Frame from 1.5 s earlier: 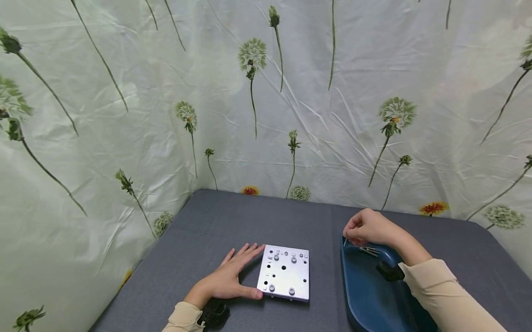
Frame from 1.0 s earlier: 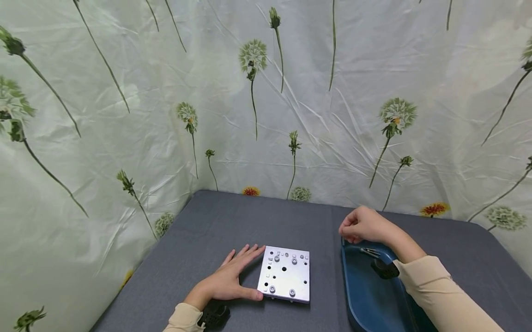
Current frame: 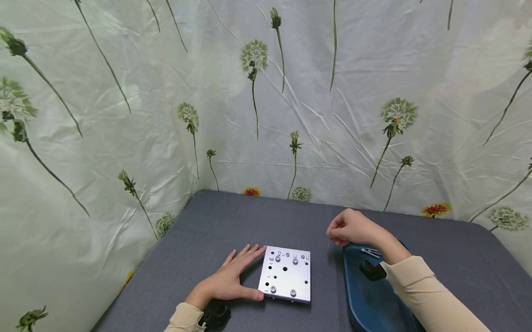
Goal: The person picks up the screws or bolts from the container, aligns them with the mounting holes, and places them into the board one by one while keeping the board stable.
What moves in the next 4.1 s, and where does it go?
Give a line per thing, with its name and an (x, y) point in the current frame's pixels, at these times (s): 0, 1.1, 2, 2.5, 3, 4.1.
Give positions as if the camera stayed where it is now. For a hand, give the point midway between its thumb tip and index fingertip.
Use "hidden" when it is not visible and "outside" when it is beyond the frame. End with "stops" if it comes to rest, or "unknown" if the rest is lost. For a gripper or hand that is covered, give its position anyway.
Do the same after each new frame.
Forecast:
small silver screw: (328, 243) (319, 251) (308, 258) stops
right hand: (327, 239) (317, 247) (306, 256) stops

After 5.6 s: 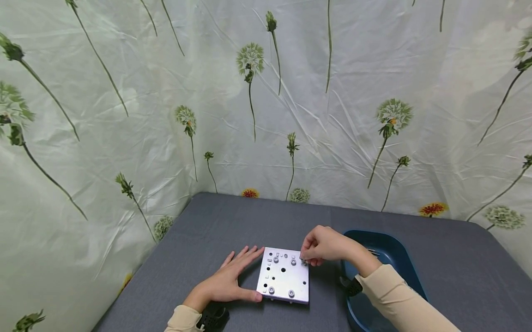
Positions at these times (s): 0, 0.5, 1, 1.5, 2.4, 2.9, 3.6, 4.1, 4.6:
right hand: (300, 261) (302, 259) (310, 254) (322, 249) (352, 244) (367, 245) (372, 254) (372, 256) unknown

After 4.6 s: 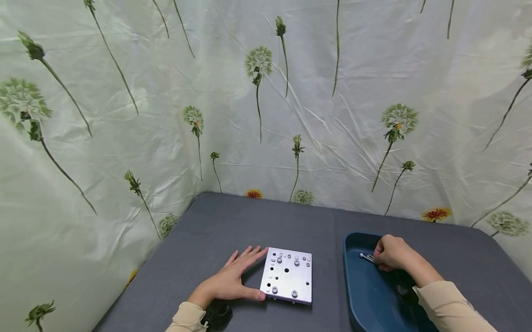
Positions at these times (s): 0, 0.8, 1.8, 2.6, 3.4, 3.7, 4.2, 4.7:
small silver screw: hidden hidden (369, 253) (364, 247) (349, 240) (341, 240) (332, 239) (316, 239)

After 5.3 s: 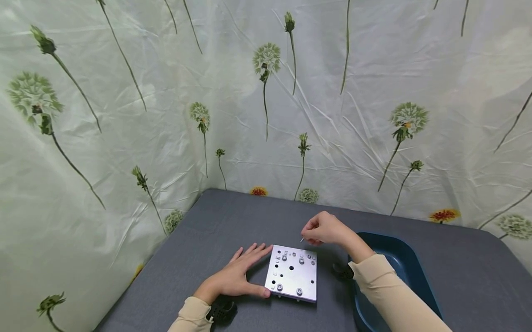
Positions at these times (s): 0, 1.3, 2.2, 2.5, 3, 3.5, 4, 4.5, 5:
small silver screw: (302, 240) (279, 249) stops
right hand: (301, 239) (278, 248) (276, 248) (276, 248) (275, 248) (281, 246) (290, 243) (303, 242) (321, 241)

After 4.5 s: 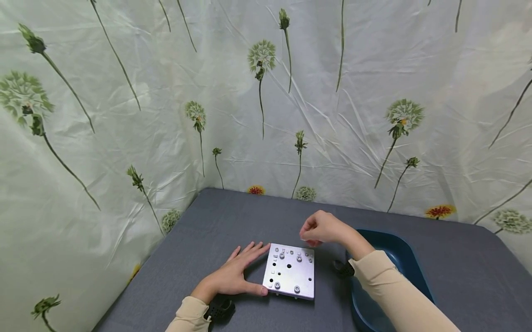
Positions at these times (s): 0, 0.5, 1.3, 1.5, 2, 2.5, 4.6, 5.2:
right hand: (300, 240) (318, 239) (347, 236) (353, 240) (368, 249) (374, 251) unknown

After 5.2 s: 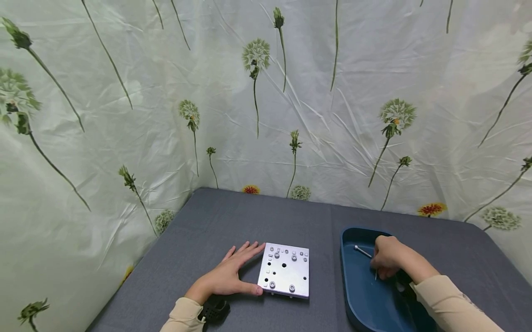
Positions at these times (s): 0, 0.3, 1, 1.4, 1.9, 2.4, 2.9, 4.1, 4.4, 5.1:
small silver screw: (376, 275) (373, 274) (368, 270) (360, 269) (357, 272) (359, 270) (356, 269) (335, 259) (316, 268) (307, 275)
right hand: (374, 268) (372, 266) (369, 269) (359, 270) (355, 275) (360, 272) (363, 273) (334, 259) (317, 267) (305, 275)

